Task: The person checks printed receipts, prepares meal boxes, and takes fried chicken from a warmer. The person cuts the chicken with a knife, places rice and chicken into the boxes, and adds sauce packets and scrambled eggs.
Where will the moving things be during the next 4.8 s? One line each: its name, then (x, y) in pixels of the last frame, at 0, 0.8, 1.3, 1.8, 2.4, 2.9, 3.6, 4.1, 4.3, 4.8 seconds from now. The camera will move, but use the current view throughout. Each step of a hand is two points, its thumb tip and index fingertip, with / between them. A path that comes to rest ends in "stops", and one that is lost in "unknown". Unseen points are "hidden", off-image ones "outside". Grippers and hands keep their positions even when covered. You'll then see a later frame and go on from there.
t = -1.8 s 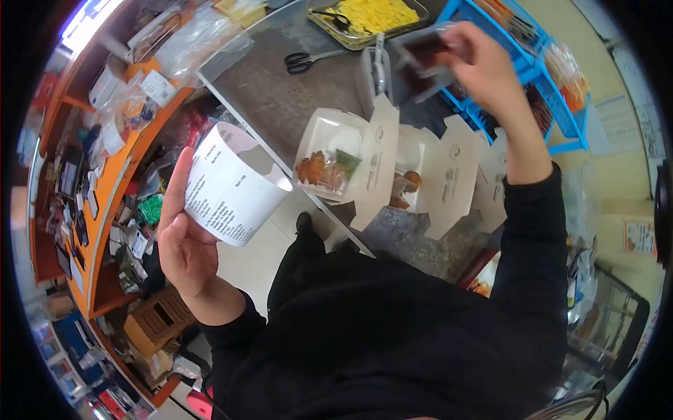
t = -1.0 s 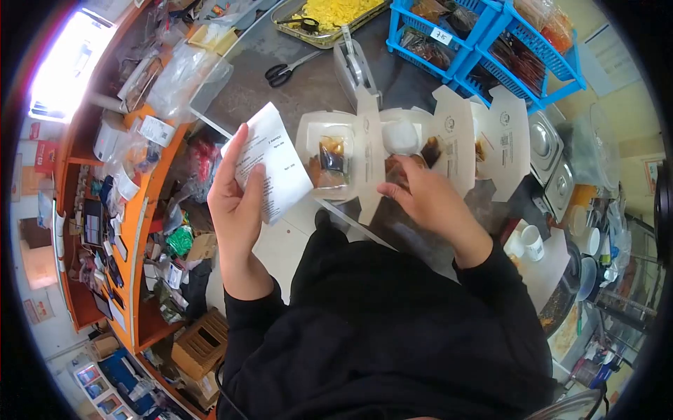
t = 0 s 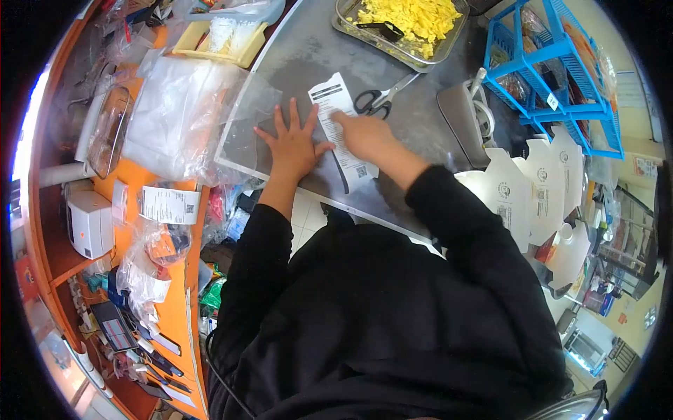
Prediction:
black-handled scissors: (385, 98) (378, 115) stops
small black scoop: (387, 31) (387, 31) (385, 28) (402, 16) (405, 28) (412, 31) (424, 53) (424, 52) (439, 37) (486, 204)
left hand: (330, 142)/(315, 107) (328, 110)/(320, 85) (355, 67)/(359, 43) (379, 56)/(380, 38) (371, 49)/(372, 35) (368, 55)/(376, 30) (373, 58)/(379, 31) (373, 60)/(380, 31) (373, 60)/(380, 31) (375, 62)/(384, 36)
right hand: (348, 137)/(339, 120) (378, 123)/(379, 118) (396, 10)/(393, 8) (417, 25)/(415, 20) (415, 29)/(411, 30) (440, 34)/(432, 33) (447, 48)/(441, 47) (428, 50)/(446, 49) (443, 35)/(460, 45) (510, 205)/(507, 220)

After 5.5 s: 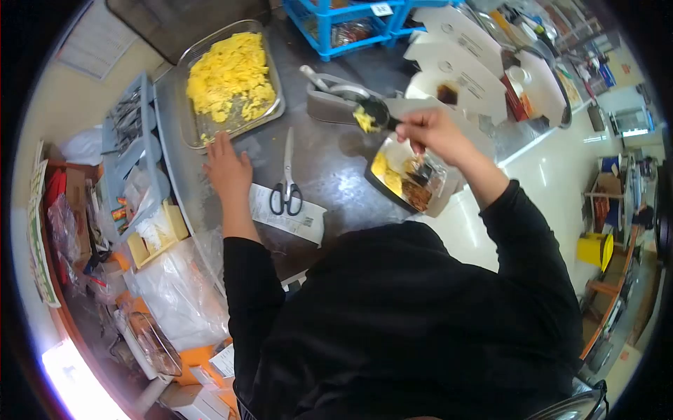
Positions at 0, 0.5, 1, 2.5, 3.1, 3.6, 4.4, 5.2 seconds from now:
small black scoop: (372, 115) (236, 84) (258, 103) (249, 94) (449, 61) (459, 99) (413, 32) (240, 91)
left hand: (241, 154)/(224, 133) (236, 156)/(218, 134) (236, 156)/(219, 135) (237, 156)/(219, 133) (263, 133)/(241, 110) (403, 136)/(419, 134) (273, 132)/(261, 112) (239, 153)/(229, 128)
right hand: (395, 132)/(392, 130) (256, 86)/(256, 83) (271, 88)/(267, 90) (249, 101)/(265, 81) (450, 63)/(475, 72) (470, 101)/(471, 107) (438, 51)/(429, 48) (257, 85)/(257, 83)

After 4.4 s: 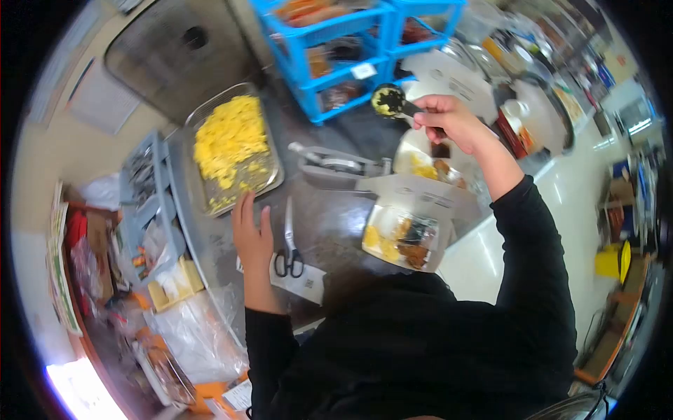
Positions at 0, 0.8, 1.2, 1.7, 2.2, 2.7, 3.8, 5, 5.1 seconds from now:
small black scoop: (389, 101) (241, 161) (244, 164) (228, 181) (255, 178) (247, 169) (472, 102) (465, 100) (472, 97)
left hand: (268, 212)/(256, 194) (244, 222)/(233, 200) (243, 222)/(234, 200) (242, 221)/(232, 199) (243, 221)/(233, 199) (244, 221)/(234, 199) (446, 122)/(449, 112) (302, 230)/(302, 213) (281, 249)/(281, 232)
right hand: (415, 120)/(407, 115) (255, 156)/(256, 154) (258, 155)/(257, 154) (246, 168)/(246, 167) (262, 173)/(268, 164) (246, 175)/(263, 153) (485, 98)/(482, 111) (475, 108)/(472, 114) (485, 112)/(481, 117)

